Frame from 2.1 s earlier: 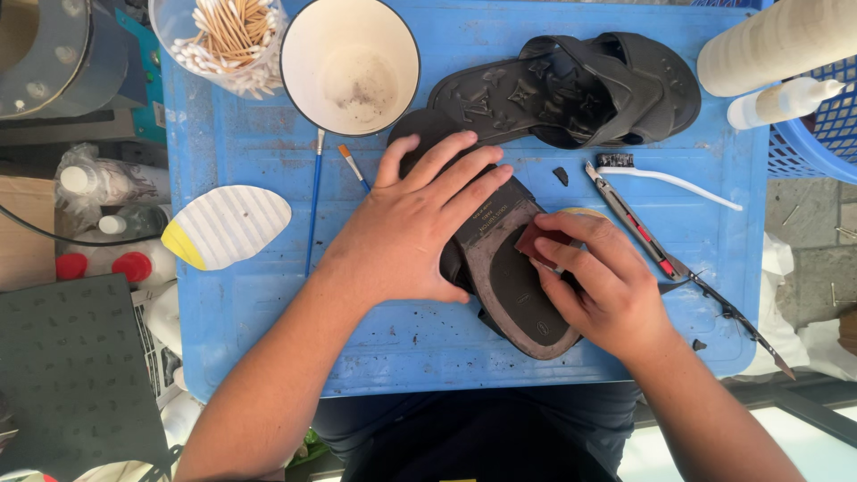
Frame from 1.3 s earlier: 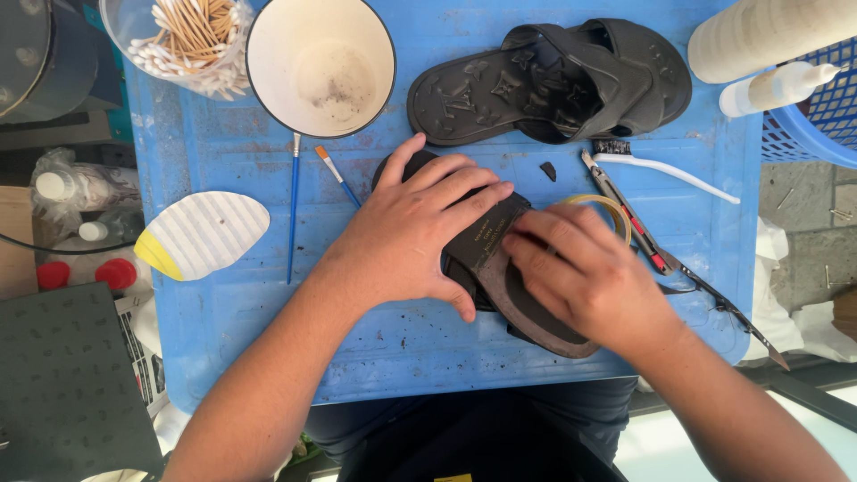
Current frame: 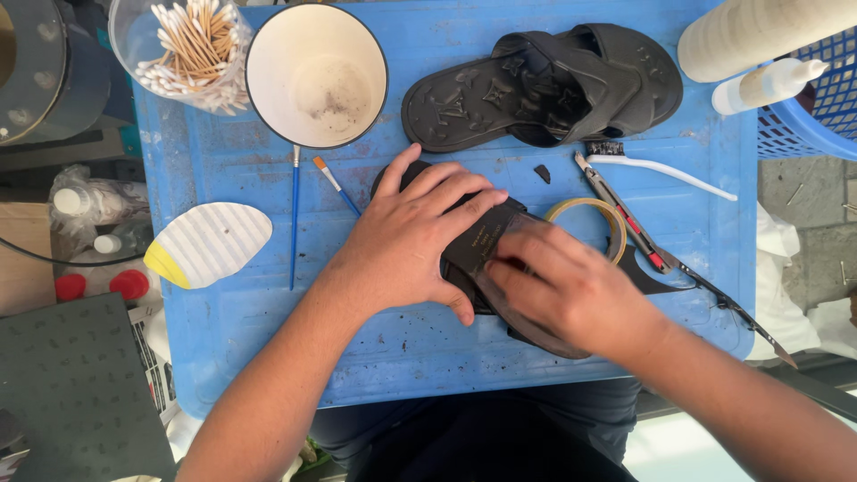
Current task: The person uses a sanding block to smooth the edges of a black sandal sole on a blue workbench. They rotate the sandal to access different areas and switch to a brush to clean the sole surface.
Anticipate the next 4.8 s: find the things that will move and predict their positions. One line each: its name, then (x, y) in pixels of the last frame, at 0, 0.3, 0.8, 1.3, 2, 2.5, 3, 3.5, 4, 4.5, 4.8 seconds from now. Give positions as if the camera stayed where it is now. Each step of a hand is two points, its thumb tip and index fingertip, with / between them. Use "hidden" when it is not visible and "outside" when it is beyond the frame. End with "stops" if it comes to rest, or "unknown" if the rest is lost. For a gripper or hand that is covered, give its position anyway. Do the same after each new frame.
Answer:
black cross-strap sandal: (485, 252) (487, 252) (486, 252) (487, 253) (489, 252) (487, 252) (496, 258) (508, 254) (498, 268) (492, 238) (487, 222)
reddish-brown sanding block: hidden hidden hidden hidden hidden hidden (637, 207) (657, 209) (684, 196) (700, 202) (636, 225)
left hand: (461, 332)/(501, 195) (464, 332)/(503, 195) (461, 333)/(502, 194) (462, 331)/(504, 193) (465, 330)/(504, 194) (463, 334)/(504, 196) (500, 331)/(510, 189) (617, 458)/(629, 358) (498, 331)/(541, 209) (502, 293)/(481, 176) (507, 271)/(448, 169)
right hand: (504, 295)/(496, 271) (525, 288)/(502, 260) (506, 304)/(488, 283) (505, 301)/(488, 281) (505, 301)/(489, 281) (508, 301)/(492, 284) (639, 210)/(654, 204) (656, 216)/(660, 199) (680, 189)/(712, 176) (683, 194)/(693, 184) (626, 217)/(611, 203)

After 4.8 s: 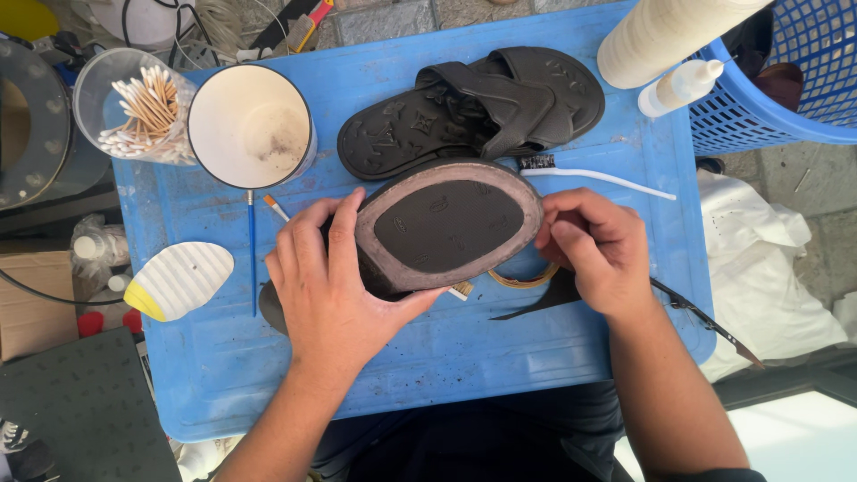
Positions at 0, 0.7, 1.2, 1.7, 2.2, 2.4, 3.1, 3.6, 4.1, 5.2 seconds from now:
black cross-strap sandal: (406, 241) (396, 240) (399, 266) (431, 291) (430, 256) (430, 250) (433, 243) (288, 303) (137, 358) (248, 297)
reddish-brown sanding block: (568, 230) (560, 240) (542, 252) hidden hidden hidden hidden hidden hidden (624, 140)
left hand: (441, 285)/(357, 196) (436, 297)/(341, 201) (369, 237)/(402, 287) (386, 233)/(422, 244) (370, 320)/(363, 276) (367, 317)/(367, 278) (367, 286)/(348, 265) (224, 376)/(208, 348) (117, 450)/(86, 418) (232, 378)/(226, 346)
right hand: (558, 223)/(541, 211) (537, 245)/(539, 195) (534, 260)/(533, 178) (508, 266)/(522, 220) (537, 224)/(574, 170) (559, 208)/(571, 167) (557, 213)/(537, 217) (572, 201)/(568, 200) (572, 190)/(574, 184) (585, 128)/(600, 103)

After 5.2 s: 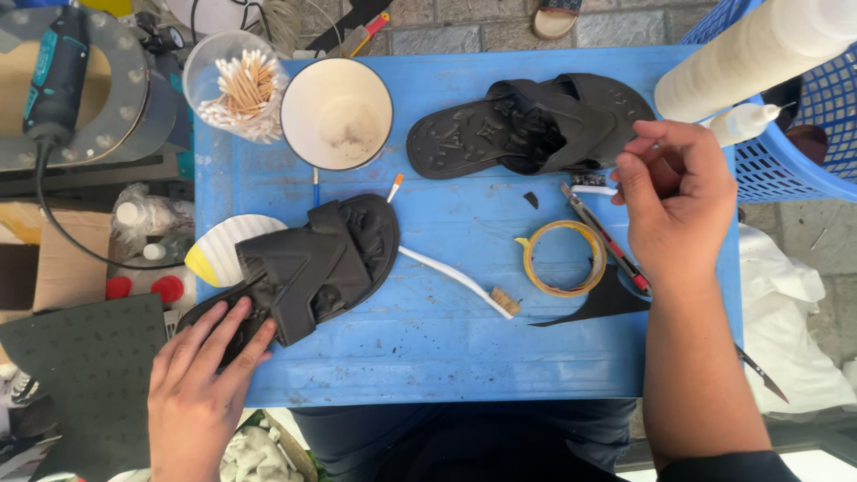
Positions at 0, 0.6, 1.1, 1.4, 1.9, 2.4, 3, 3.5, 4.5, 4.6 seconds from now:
black cross-strap sandal: (530, 127) (517, 137) (523, 161) (504, 223) (537, 219) (542, 208) (528, 214) stops
reddish-brown sanding block: (659, 174) (674, 194) (664, 210) (657, 219) (647, 234) (650, 225) (626, 228) (621, 232) (612, 230) (607, 233)
white brush with tan bristles: (458, 277) (458, 277) (458, 277) (458, 277) (459, 263) (460, 249) (475, 170) (471, 146) (493, 154) (493, 154)
left hand: (267, 354)/(269, 320) (538, 194)/(532, 151) (476, 150)/(484, 160) (442, 203)/(459, 218) (429, 295)/(452, 268) (449, 257)/(453, 241) (462, 199)/(455, 179) (464, 175)/(452, 157) (510, 233)/(487, 162) (531, 269)/(489, 165)
right hand: (624, 161)/(640, 140) (652, 164)/(651, 158) (641, 177)/(647, 178) (624, 191)/(611, 175) (666, 180)/(637, 186) (671, 169)/(643, 173) (640, 175)/(613, 175) (633, 177)/(606, 179) (622, 176)/(601, 188) (617, 176)/(597, 190)

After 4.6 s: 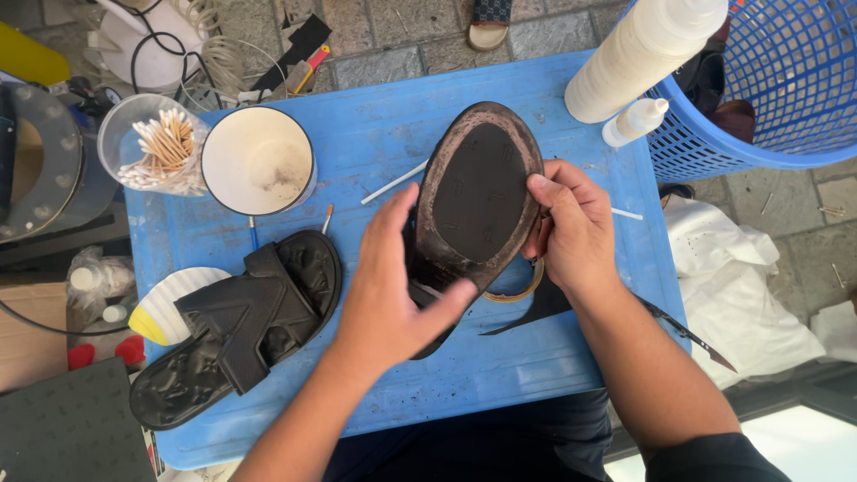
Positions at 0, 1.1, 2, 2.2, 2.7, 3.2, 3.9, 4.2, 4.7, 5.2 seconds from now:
black cross-strap sandal: (238, 328) (238, 328) (225, 352) (232, 332) (453, 59) (433, 80) (424, 117) stops
black cross-strap sandal: (469, 228) (435, 241) (442, 258) (440, 259) (442, 264) (446, 262) (442, 253) (354, 264) (364, 275) (367, 277)
reddish-brown sanding block: (540, 233) (555, 250) hidden hidden hidden hidden hidden hidden (528, 246) (566, 243)
left hand: (465, 280)/(404, 186) (463, 317)/(421, 187) (247, 376)/(210, 366) (261, 373)/(215, 344) (472, 82)/(456, 48) (459, 97)/(449, 73) (476, 313)/(457, 192) (386, 323)/(392, 209) (423, 329)/(414, 222) (447, 318)/(429, 200)
right hand: (540, 176)/(525, 191) (536, 254)/(543, 237) (528, 241)/(526, 223) (528, 246)/(523, 226) (529, 252)/(524, 231) (533, 249)/(527, 228) (531, 243)/(527, 218) (524, 254)/(535, 224) (506, 241)/(516, 230) (538, 224)/(541, 225)

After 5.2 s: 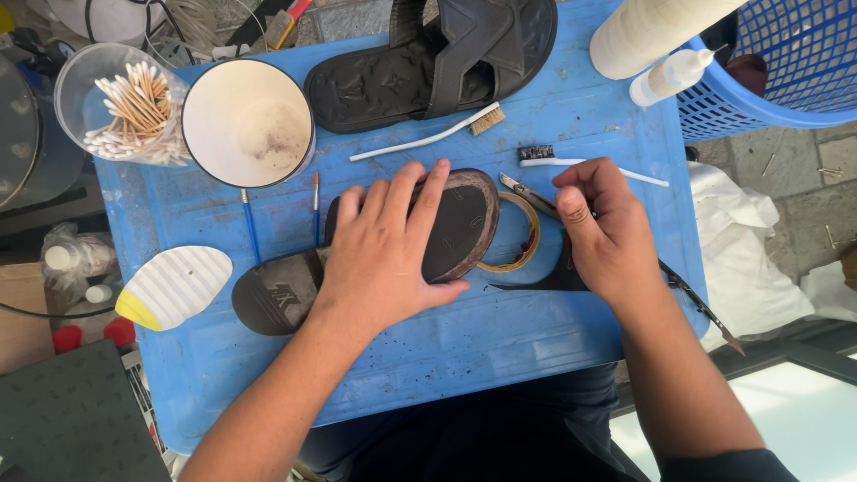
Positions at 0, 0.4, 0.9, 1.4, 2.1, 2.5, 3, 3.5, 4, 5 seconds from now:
reddish-brown sanding block: (589, 208) (541, 248) (536, 201) (528, 195) (529, 202) (525, 219) (523, 202) (519, 215) (513, 240) (517, 268)
left hand: (459, 292)/(439, 163) (466, 291)/(438, 161) (472, 263)/(436, 165) (426, 234)/(429, 186) (439, 237)/(434, 168) (451, 234)/(430, 166) (453, 232)/(435, 166) stops
right hand: (560, 187)/(560, 188) (523, 260)/(536, 216) (538, 193)/(572, 188) (520, 201)/(523, 166) (508, 210)/(515, 183) (501, 223)/(509, 212) (497, 202)/(515, 211) (498, 209)/(520, 223) (494, 227)/(519, 245) (484, 250)/(504, 265)

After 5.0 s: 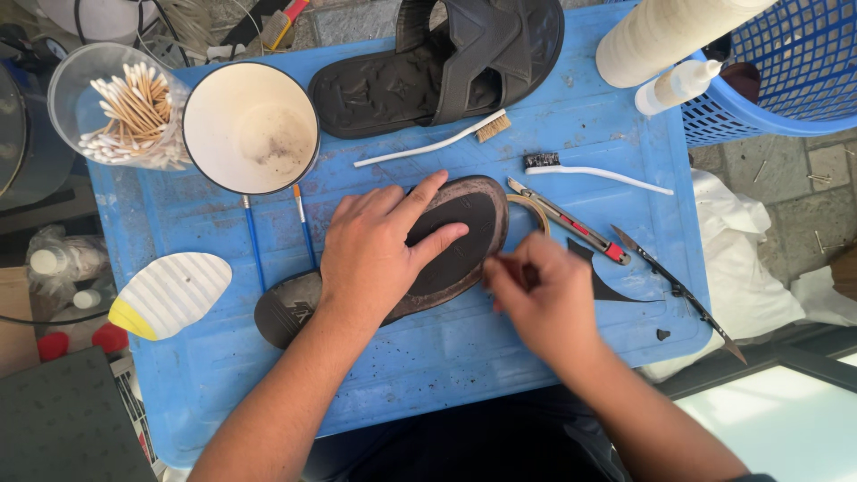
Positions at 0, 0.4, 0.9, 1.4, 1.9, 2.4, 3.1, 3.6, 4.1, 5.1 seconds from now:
black cross-strap sandal: (386, 261) (384, 261) (384, 263) (386, 261) (388, 259) (386, 258) (388, 260) (388, 258) (389, 257) (407, 247)
reddish-brown sanding block: (525, 274) (515, 254) (522, 240) (510, 273) (530, 231) (518, 238) (513, 260) (508, 260) (501, 270) (561, 206)
left hand: (464, 232)/(442, 173) (462, 226)/(436, 168) (463, 230)/(437, 172) (461, 227)/(435, 167) (459, 242)/(431, 158) (458, 310)/(434, 162) (457, 305)/(434, 164) (461, 304)/(436, 161) (458, 304)/(433, 161) (478, 292)/(416, 147)
right hand: (492, 256)/(511, 272) (491, 244)/(509, 253) (497, 239)/(513, 253) (481, 264)/(500, 282) (510, 241)/(520, 225) (501, 246)/(510, 233) (491, 262)/(496, 250) (488, 258)/(497, 250) (490, 260)/(496, 250) (537, 211)/(546, 194)

